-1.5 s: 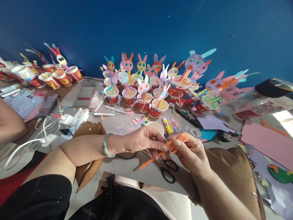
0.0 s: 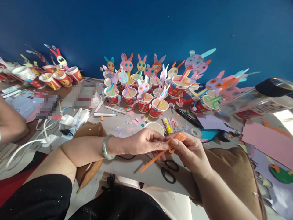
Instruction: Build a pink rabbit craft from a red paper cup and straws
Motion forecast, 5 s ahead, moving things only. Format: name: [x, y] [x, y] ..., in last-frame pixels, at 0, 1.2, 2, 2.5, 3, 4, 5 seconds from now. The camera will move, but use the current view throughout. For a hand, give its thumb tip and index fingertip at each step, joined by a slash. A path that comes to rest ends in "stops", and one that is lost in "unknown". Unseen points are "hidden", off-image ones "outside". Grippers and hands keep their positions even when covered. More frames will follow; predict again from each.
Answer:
bundle of orange straws: [167, 149] [160, 140] [160, 140] [159, 142] [161, 144] stops
left hand: [176, 147]/[170, 151] [172, 136]/[167, 140] [168, 132]/[169, 139] [171, 138]/[168, 144] [171, 141]/[167, 146] [172, 138]/[170, 147] [171, 136]/[170, 150]
right hand: [171, 140]/[165, 142] [166, 142]/[164, 140] [167, 139]/[164, 140] [166, 140]/[164, 144] [162, 142]/[171, 141] [169, 137]/[164, 138] [166, 138]/[162, 138]

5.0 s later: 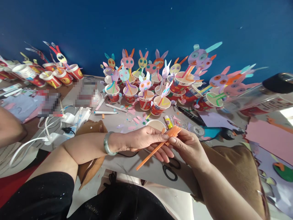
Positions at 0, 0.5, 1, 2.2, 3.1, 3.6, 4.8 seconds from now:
bundle of orange straws: [163, 144] [164, 145] [164, 143] [163, 137] [164, 132] [162, 132] [162, 134]
left hand: [174, 134]/[172, 148] [173, 142]/[173, 149] [174, 141]/[171, 151] [178, 141]/[169, 143] [174, 142]/[170, 133] [171, 138]/[166, 135] [172, 139]/[163, 134]
right hand: [168, 136]/[164, 136] [168, 137]/[165, 138] [167, 137]/[164, 134] [173, 135]/[168, 140] [169, 138]/[166, 136] [168, 139]/[166, 138] [169, 139]/[168, 144]

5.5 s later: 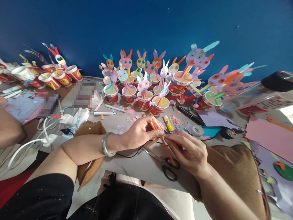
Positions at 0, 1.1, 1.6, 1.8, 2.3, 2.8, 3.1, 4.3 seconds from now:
bundle of orange straws: [160, 134] [158, 139] [160, 143] [167, 136] [166, 142] [166, 146] [170, 141] [169, 148]
left hand: [171, 134]/[160, 132] [172, 136]/[178, 136] [173, 141]/[181, 138] [171, 137]/[178, 133] [172, 138]/[169, 135] [174, 149]/[174, 140] [172, 151]/[164, 138] [170, 149]/[163, 149]
right hand: [168, 139]/[163, 138] [160, 139]/[161, 142] [163, 139]/[165, 144] [172, 132]/[171, 137] [167, 136]/[170, 140] [167, 140]/[167, 144] [175, 133]/[174, 139] [169, 141]/[171, 146]

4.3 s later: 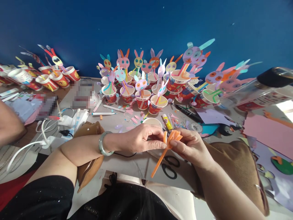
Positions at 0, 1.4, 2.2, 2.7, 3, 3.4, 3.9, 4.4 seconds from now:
bundle of orange straws: [168, 147] [164, 147] [160, 149] [160, 148] [160, 148] [161, 148] [166, 145] [175, 138]
left hand: [169, 147]/[162, 147] [175, 149]/[164, 148] [174, 150]/[166, 155] [172, 151]/[163, 155] [172, 153]/[162, 157] [175, 153]/[164, 158] [182, 156]/[168, 154] [189, 143]/[182, 147]
right hand: [168, 139]/[170, 144] [164, 141]/[164, 135] [163, 138]/[164, 140] [162, 138]/[162, 141] [162, 138]/[161, 141] [166, 137]/[165, 141] [173, 136]/[168, 137] [190, 129]/[181, 130]

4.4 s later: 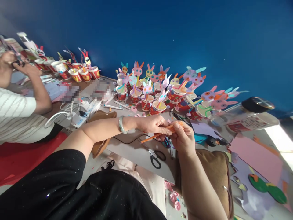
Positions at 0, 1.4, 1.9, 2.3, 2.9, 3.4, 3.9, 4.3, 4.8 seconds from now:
bundle of orange straws: [165, 130] [186, 112] [183, 115] [180, 117] [176, 122] [175, 120] [173, 120] [172, 117] [168, 125]
red paper cup: hidden [153, 111] [154, 105] [160, 113] stops
left hand: [173, 135]/[168, 138] [153, 123]/[163, 101] [152, 114]/[159, 99] [156, 126]/[166, 105] [156, 127]/[165, 103] [158, 125]/[166, 105] stops
right hand: [175, 123]/[171, 126] [190, 109]/[189, 107] unknown

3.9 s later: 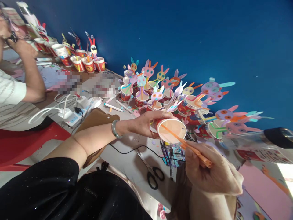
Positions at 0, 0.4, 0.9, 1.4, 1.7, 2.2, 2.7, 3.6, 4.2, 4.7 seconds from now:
bundle of orange straws: [187, 145] [185, 141] [177, 149] [178, 147] [175, 148] [164, 149] [165, 147] [168, 146] [193, 134] [187, 133]
red paper cup: [169, 129] [169, 128] [170, 127] [170, 127] [172, 123] [164, 125] [167, 125] [169, 127] [172, 127] [168, 133]
left hand: [163, 142]/[177, 120] [164, 142]/[178, 119] [164, 143]/[176, 120] [165, 142]/[177, 120] [162, 129]/[171, 108] [166, 114]/[168, 116] [166, 112]/[165, 115] [169, 113]/[166, 118] [166, 137]/[173, 115] [166, 146]/[173, 130]
right hand: [184, 144]/[187, 139] [177, 137]/[177, 134] [174, 143]/[170, 140] [170, 139]/[171, 138] [172, 139]/[171, 139] [167, 145]/[161, 140] [169, 143]/[162, 138] [171, 141]/[165, 138] [180, 130]/[181, 133] [177, 131]/[176, 130]

